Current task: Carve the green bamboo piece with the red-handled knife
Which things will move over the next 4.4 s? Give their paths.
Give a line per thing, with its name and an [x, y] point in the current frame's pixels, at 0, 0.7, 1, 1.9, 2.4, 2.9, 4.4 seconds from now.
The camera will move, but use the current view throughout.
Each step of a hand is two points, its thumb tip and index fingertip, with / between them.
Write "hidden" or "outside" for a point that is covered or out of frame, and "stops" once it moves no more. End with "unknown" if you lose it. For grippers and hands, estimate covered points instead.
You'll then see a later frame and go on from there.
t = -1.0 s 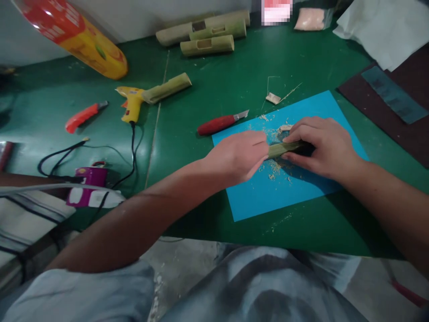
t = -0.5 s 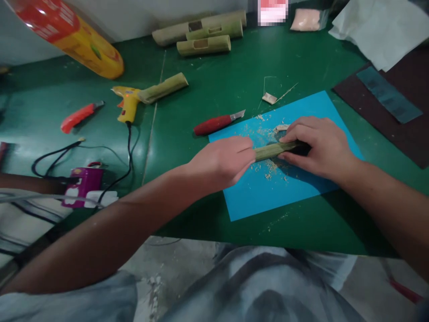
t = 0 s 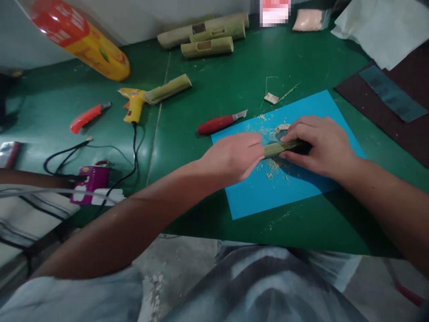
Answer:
left hand: [264, 155]/[256, 158] [266, 155]/[260, 158] [269, 155]/[262, 159] [268, 155]/[261, 158] [272, 153]/[265, 156] [277, 152]/[270, 154] [267, 156]/[259, 160]

